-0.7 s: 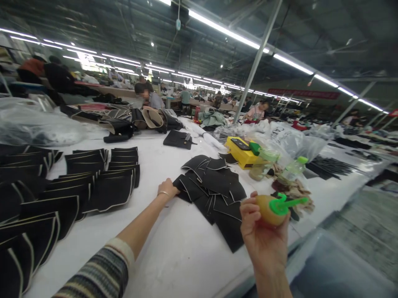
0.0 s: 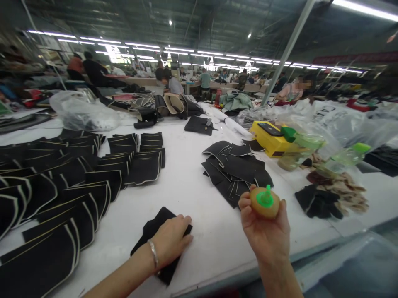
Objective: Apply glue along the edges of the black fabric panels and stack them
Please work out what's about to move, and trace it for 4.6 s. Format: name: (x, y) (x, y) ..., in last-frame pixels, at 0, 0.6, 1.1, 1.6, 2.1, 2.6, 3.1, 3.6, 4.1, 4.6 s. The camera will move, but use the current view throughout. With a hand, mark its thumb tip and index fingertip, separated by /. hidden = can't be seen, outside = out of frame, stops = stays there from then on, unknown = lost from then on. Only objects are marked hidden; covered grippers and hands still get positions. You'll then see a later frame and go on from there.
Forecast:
glue bottle with green nozzle: (265, 203) (249, 213) (247, 214) (217, 208) (194, 212) (194, 210) (194, 213) (194, 220) (193, 222) (190, 233)
black fabric panel: (160, 242) (160, 238) (156, 234) (146, 220) (145, 221) stops
left hand: (185, 233)/(188, 228) (173, 253)/(175, 229) (169, 243)/(172, 235) (162, 220)/(167, 207) (162, 219)/(173, 209) (163, 220)/(171, 208) stops
right hand: (281, 198)/(255, 187) (255, 211)/(247, 196) (252, 214)/(248, 194) (213, 212)/(222, 189) (187, 218)/(192, 194) (187, 215)/(192, 194) (188, 219)/(190, 200) (187, 225)/(192, 202) (185, 231)/(192, 206) (185, 240)/(191, 212)

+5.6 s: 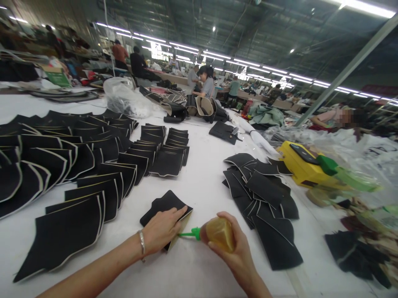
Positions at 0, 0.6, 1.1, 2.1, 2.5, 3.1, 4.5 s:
glue bottle with green nozzle: (218, 234) (228, 228) (246, 222) (333, 237) outside outside (314, 249)
black fabric panel: (165, 215) (165, 216) (167, 219) (165, 167) stops
left hand: (179, 219)/(187, 207) (178, 220)/(187, 207) (180, 218)/(184, 207) (159, 178)/(157, 177) (198, 184)/(196, 188) (237, 163)/(236, 159) unknown
right hand: (211, 237)/(220, 214) (228, 226)/(227, 211) (255, 215)/(243, 207) (357, 246)/(307, 209) outside outside/(374, 244) (331, 249)/(286, 219)

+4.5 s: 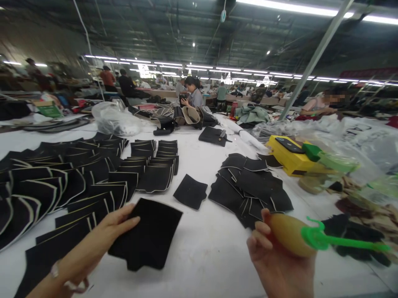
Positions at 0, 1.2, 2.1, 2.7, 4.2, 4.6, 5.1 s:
glue bottle with green nozzle: (292, 235) (229, 225) (195, 228) (196, 229) (191, 247) (186, 255) (192, 247)
right hand: (306, 232)/(267, 211) (227, 223)/(235, 207) (185, 237)/(198, 208) (186, 236)/(197, 210) (181, 254)/(195, 225) (180, 261)/(193, 228) (185, 253)/(197, 223)

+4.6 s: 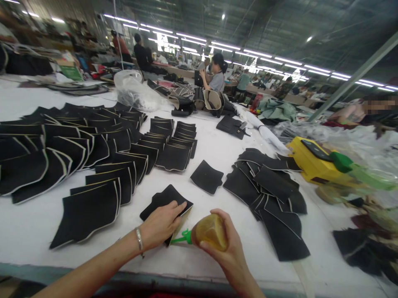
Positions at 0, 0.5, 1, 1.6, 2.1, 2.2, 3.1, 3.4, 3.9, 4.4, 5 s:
glue bottle with green nozzle: (209, 233) (215, 227) (223, 215) (214, 231) (274, 218) (295, 221) (374, 245) outside outside (334, 236) (299, 227)
black fabric panel: (165, 209) (166, 209) (167, 209) (166, 210) (169, 214) (168, 214) (174, 161) (172, 165) stops
black fabric panel: (206, 177) (206, 177) (206, 177) (206, 177) (206, 177) (206, 177) (206, 177) (206, 177) (204, 202) (190, 220) (181, 218)
left hand: (180, 214)/(188, 203) (180, 214)/(188, 203) (180, 214)/(188, 203) (180, 214)/(188, 203) (164, 198)/(162, 185) (163, 200)/(160, 191) (174, 172)/(175, 179) (199, 183)/(193, 173) (196, 184)/(198, 183) (210, 216)/(210, 202) (196, 231)/(198, 212)
right hand: (204, 237)/(215, 211) (208, 231)/(219, 207) (214, 220)/(226, 201) (213, 231)/(217, 213) (286, 213)/(262, 203) (310, 217)/(278, 202) outside/(339, 213) outside outside/(373, 226) (369, 244)/(316, 214) (321, 230)/(299, 215)

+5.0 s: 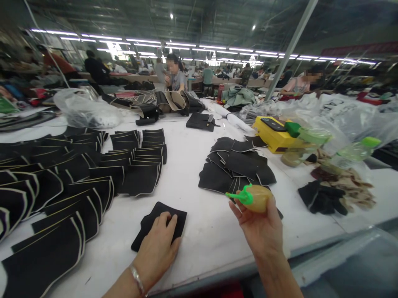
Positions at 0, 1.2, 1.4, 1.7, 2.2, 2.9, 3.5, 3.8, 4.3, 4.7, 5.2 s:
glue bottle with green nozzle: (256, 199) (272, 203) (230, 219) (212, 222) (207, 224) (210, 223) (211, 230) (208, 237) (210, 234) (209, 241) (211, 239)
left hand: (175, 237)/(176, 216) (173, 223)/(182, 213) (175, 224)/(182, 212) (174, 224)/(182, 212) (175, 226)/(182, 212) stops
right hand: (270, 195)/(256, 188) (273, 213)/(267, 196) (224, 229)/(234, 200) (202, 230)/(212, 201) (199, 230)/(206, 203) (202, 230)/(209, 205) (203, 234)/(209, 208) (202, 243)/(207, 214) (202, 251)/(207, 220) (202, 255)/(207, 221) (205, 249)/(210, 218)

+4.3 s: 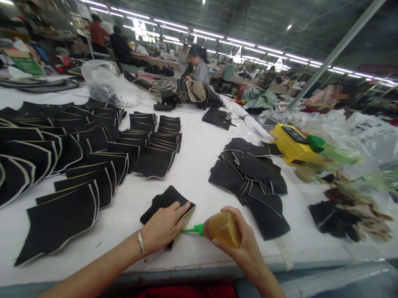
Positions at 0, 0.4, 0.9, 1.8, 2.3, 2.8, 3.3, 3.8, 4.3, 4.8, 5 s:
glue bottle with green nozzle: (221, 229) (219, 236) (222, 234) (254, 215) (298, 226) (353, 239) (313, 236) outside (372, 277) (277, 234) (271, 230)
black fabric panel: (167, 212) (167, 212) (167, 211) (172, 218) (167, 184) (149, 168) (152, 180) stops
black fabric panel: (225, 176) (225, 176) (225, 176) (225, 176) (225, 176) (225, 176) (225, 176) (227, 177) (192, 208) (190, 206) (188, 204)
left hand: (182, 216)/(190, 203) (181, 216)/(190, 204) (182, 216)/(191, 203) (167, 204)/(167, 191) (157, 192)/(153, 193) (146, 183)/(149, 191) (275, 266)/(278, 238) (226, 186)/(233, 178) (206, 186)/(218, 188) (202, 222)/(204, 207) (201, 220)/(204, 208)
right hand: (212, 244)/(219, 215) (212, 247)/(219, 216) (215, 242)/(222, 214) (257, 213)/(245, 206) unknown

